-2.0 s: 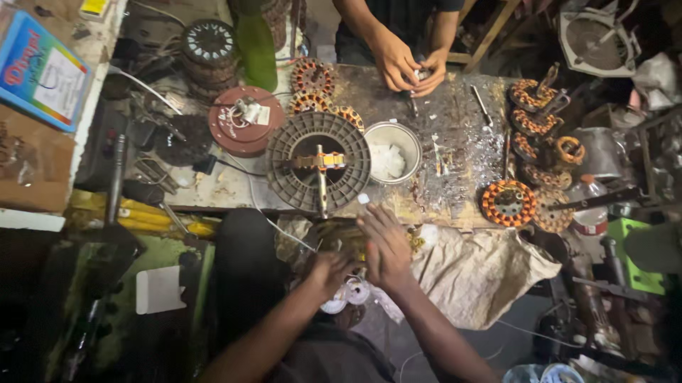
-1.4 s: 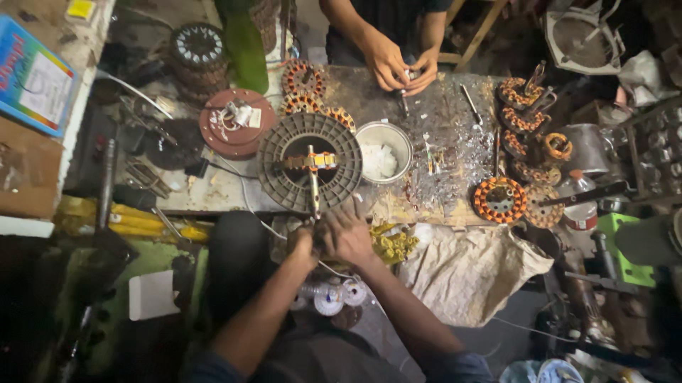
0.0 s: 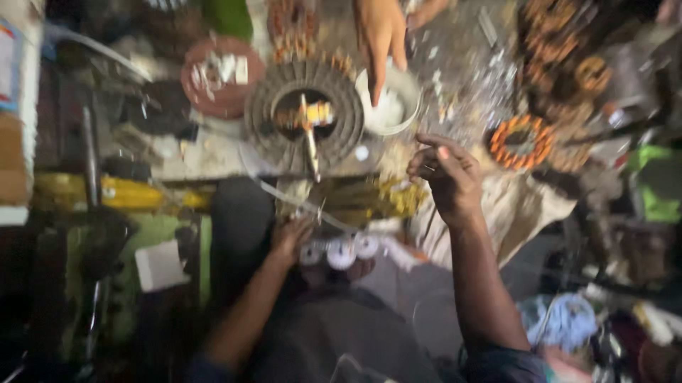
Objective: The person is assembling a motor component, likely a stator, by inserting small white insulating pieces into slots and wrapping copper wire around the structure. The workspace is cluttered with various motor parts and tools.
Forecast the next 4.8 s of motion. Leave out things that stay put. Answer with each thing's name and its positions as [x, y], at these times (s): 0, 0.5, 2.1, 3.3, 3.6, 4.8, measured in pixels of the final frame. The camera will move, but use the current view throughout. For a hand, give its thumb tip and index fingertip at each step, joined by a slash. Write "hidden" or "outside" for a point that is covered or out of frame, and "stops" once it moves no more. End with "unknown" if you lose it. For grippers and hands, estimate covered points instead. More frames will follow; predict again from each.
left hand: [301, 215]/[306, 209] [334, 231]/[337, 225] [322, 235]/[327, 225] [344, 231]/[341, 223] [338, 231]/[335, 224] [336, 231]/[332, 223]
right hand: [442, 154]/[423, 139] [367, 241]/[362, 237] outside [344, 231]/[341, 228] stops

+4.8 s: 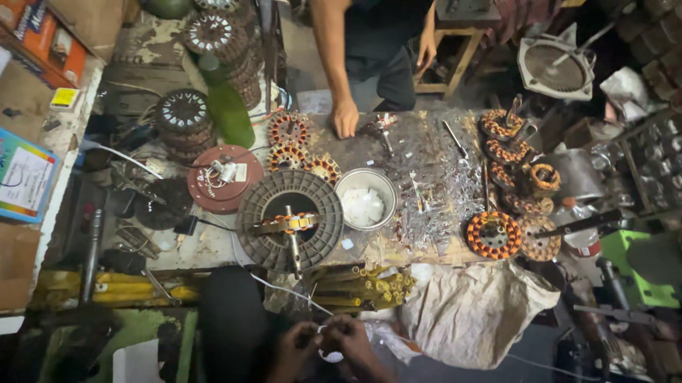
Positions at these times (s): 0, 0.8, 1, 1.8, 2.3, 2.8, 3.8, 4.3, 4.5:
left hand: [323, 334]/[319, 324] [322, 325]/[319, 324] [319, 326]/[318, 326] [294, 242]/[294, 224] [293, 242]/[295, 221] [294, 243]/[291, 225] [289, 248]/[295, 226] [292, 240]/[289, 225] [295, 242]/[289, 227]
right hand: [327, 331]/[324, 328] [328, 329]/[328, 329] [327, 331]/[324, 327] [319, 245]/[317, 241] [318, 240]/[309, 237] [308, 247]/[305, 237] [311, 255]/[295, 241] [314, 239]/[309, 223] [313, 239]/[310, 225]

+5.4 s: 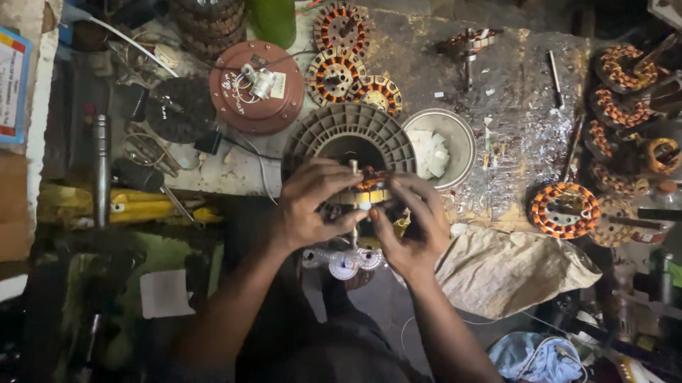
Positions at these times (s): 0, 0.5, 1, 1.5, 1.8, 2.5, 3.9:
copper-wound stator on a steel shaft: [358, 194] [355, 185] [355, 185] [363, 203] [371, 197] [370, 221] [370, 221]
left hand: [359, 214]/[353, 177] [362, 218]/[357, 179] [362, 210]/[363, 180] [359, 208]/[361, 185] [359, 204]/[354, 176] [350, 221]/[324, 180] [361, 291]/[362, 281]
right hand: [374, 208]/[394, 182] [375, 207]/[397, 188] [378, 206]/[397, 187] [373, 208]/[391, 189] [378, 247]/[398, 234] [382, 218]/[381, 212] [374, 297]/[369, 293]

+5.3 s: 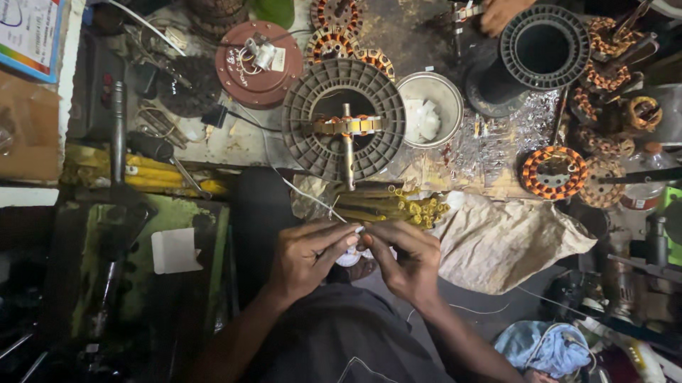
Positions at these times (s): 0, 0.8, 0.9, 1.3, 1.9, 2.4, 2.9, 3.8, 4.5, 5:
copper-wound stator on a steel shaft: [347, 126] [348, 125] [349, 123] [349, 119] [346, 121] [345, 113] [350, 121] [319, 123] [326, 116] [316, 120]
wide grey ribbed plastic spool: [344, 119] [344, 119] [344, 119] [344, 119] [344, 119] [344, 119] [335, 123] [297, 131] [310, 122] [310, 122]
small white insulating piece: [359, 230] [375, 173] [377, 162] [375, 135] [369, 135] [366, 125] hidden hidden [421, 95] [346, 128]
left hand: [350, 239]/[354, 221] [350, 141]/[345, 111] [351, 138]/[350, 113] [353, 135]/[355, 104] [351, 129]/[359, 107] [337, 124]/[349, 99] [346, 122]/[353, 99] [318, 135]/[312, 108] [326, 133]/[320, 95] [317, 132]/[317, 101]
right hand: [368, 237]/[366, 226] [381, 180]/[389, 175] [383, 171]/[390, 167] [382, 143]/[386, 137] [389, 141]/[383, 133] [386, 128]/[377, 122] [376, 150]/[383, 137] [340, 141]/[332, 135] [421, 109]/[424, 97] [354, 135]/[359, 130]

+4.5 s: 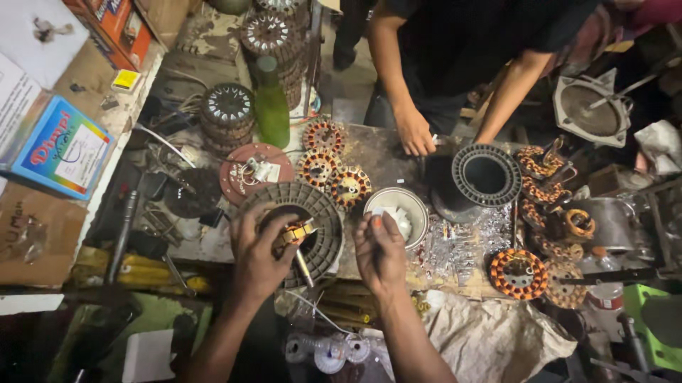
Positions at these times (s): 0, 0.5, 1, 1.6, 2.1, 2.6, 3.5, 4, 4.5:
copper-wound stator on a steel shaft: [293, 234] [286, 237] [285, 235] [285, 236] [283, 238] [278, 240] [280, 233] [284, 224] [284, 227]
small white insulating piece: [376, 213] [316, 238] [307, 242] [304, 241] [298, 243] [298, 245] [298, 248] hidden hidden
left hand: [296, 245]/[292, 216] [289, 243]/[289, 220] [290, 243]/[294, 219] [296, 248]/[296, 223] [294, 249]/[290, 227] [284, 248]/[293, 225] [296, 252]/[287, 227] [297, 251]/[294, 228] [303, 256]/[295, 231]
right hand: [377, 224]/[380, 215] [323, 244]/[327, 240] [321, 244]/[317, 238] [314, 245]/[316, 238] [308, 249]/[305, 239] [311, 256]/[302, 242] [304, 248]/[312, 222] [312, 245]/[320, 229] [309, 240]/[316, 224]

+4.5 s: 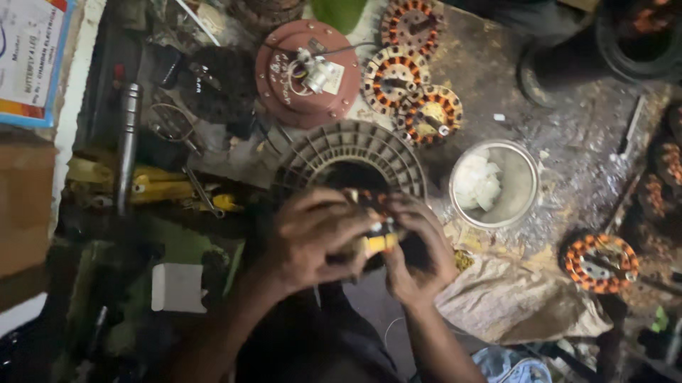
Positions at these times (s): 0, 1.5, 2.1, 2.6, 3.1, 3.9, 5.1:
copper-wound stator on a steel shaft: [362, 229] [364, 257] [364, 257] [364, 257] [364, 257] [361, 249] [367, 247]
small white insulating piece: hidden [407, 324] [416, 347] [412, 364] [403, 294] [393, 258] [387, 261]
left hand: [375, 258]/[370, 218] [400, 346]/[404, 327] [408, 371]/[416, 352] [398, 382]/[408, 366] [388, 322]/[377, 295] [363, 248]/[380, 230] [362, 250]/[376, 227]
right hand: [388, 234]/[402, 211] [410, 323]/[409, 311] [419, 340]/[413, 331] [415, 359]/[421, 351] [412, 294]/[418, 286] [405, 267]/[408, 268] [403, 263]/[406, 265]

